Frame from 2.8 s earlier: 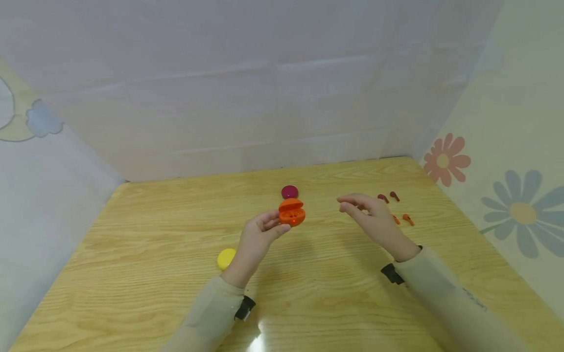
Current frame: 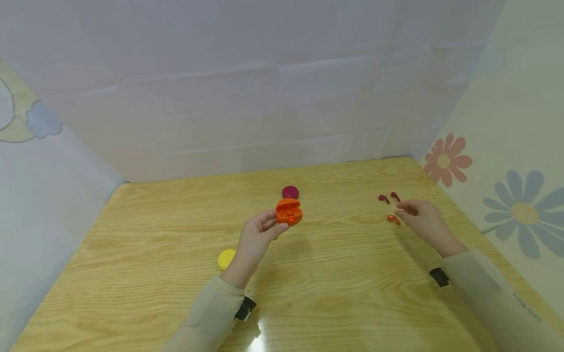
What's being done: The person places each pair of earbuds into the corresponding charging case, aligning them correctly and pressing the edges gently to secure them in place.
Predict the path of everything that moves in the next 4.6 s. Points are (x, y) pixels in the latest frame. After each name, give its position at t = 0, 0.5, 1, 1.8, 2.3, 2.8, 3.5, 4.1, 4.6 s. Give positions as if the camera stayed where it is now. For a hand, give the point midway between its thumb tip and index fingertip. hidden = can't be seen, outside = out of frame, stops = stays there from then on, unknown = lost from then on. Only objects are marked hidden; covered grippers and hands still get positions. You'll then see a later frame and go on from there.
orange earbud: (393, 219) (393, 219) (393, 219) (391, 218) (392, 218) (393, 216) (385, 212) (373, 209) (363, 208)
right hand: (402, 210) (405, 213) (405, 217) (403, 222) (404, 223) (404, 225) (395, 219) (382, 217) (371, 214)

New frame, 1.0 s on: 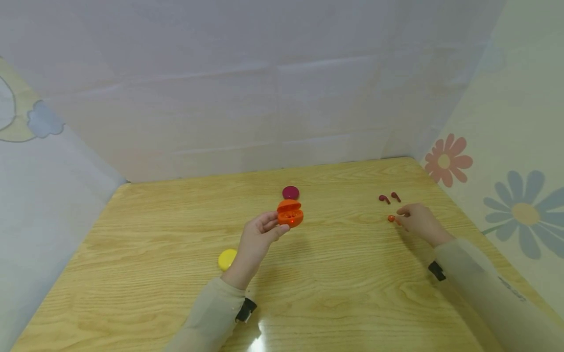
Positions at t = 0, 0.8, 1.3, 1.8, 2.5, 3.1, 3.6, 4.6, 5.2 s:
orange earbud: (392, 219) (391, 218) (392, 218) (393, 217) (385, 212) (373, 209) (363, 208) (335, 207) (318, 207)
right hand: (405, 217) (403, 222) (404, 223) (404, 225) (395, 219) (382, 217) (371, 214) (344, 214) (326, 213)

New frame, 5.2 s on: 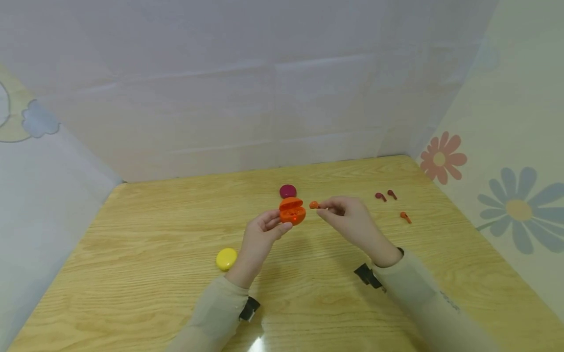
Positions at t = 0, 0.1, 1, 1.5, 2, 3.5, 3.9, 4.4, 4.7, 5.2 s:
orange earbud: (316, 205) (312, 205) (294, 210) (292, 213) (292, 213) hidden hidden hidden hidden hidden
right hand: (324, 211) (321, 212) (302, 215) (300, 218) (300, 216) (308, 217) (332, 214) (357, 213) (369, 213) (384, 214)

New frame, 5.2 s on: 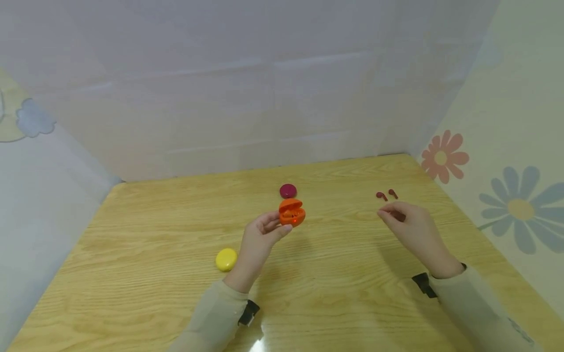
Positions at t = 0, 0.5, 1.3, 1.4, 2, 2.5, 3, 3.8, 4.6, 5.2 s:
orange earbud: (406, 215) (406, 215) (406, 215) (406, 215) (406, 215) (406, 215) (405, 215) (406, 215) (396, 212) (379, 213)
right hand: (385, 214) (403, 211) (411, 216) (411, 216) (415, 218) (418, 219) (417, 220) (418, 223) (405, 219) (387, 218)

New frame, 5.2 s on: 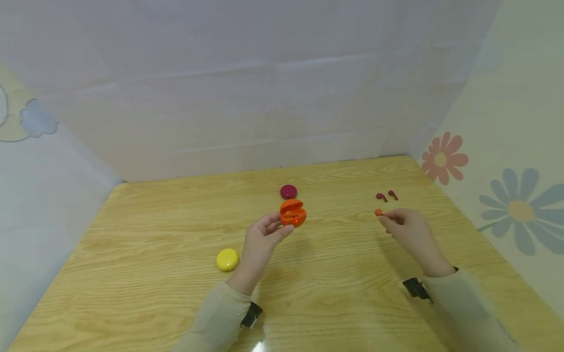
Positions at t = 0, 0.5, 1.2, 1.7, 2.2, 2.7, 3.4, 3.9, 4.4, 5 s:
orange earbud: (379, 213) (358, 214) (340, 212) (330, 209) (317, 209) (309, 206) (303, 207) hidden hidden hidden
left hand: (296, 221) (296, 222) (297, 221) (299, 222) (300, 223) (303, 225) (305, 224) (302, 225) stops
right hand: (387, 219) (366, 220) (346, 219) (337, 216) (323, 216) (314, 213) (310, 215) (323, 207) (316, 213) (311, 217)

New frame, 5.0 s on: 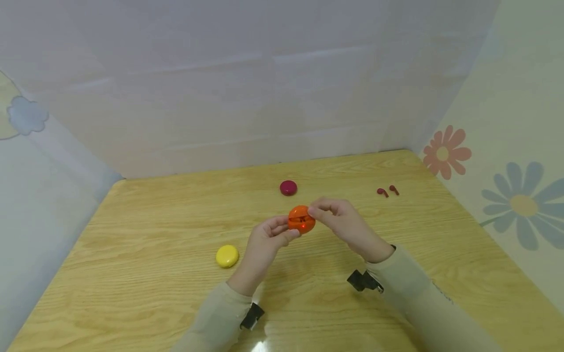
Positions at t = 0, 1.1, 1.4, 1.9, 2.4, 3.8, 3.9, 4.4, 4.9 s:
orange charging case: (301, 219) (282, 219) (278, 220) (265, 216) (250, 218) (227, 224) (226, 224) (223, 229) (226, 230)
left hand: (303, 226) (285, 223) (278, 222) (263, 218) (248, 219) (226, 226) (225, 227) (222, 231) (224, 235)
right hand: (312, 214) (295, 214) (288, 215) (277, 218) (262, 219) (239, 224) (239, 225) (236, 230) (237, 232)

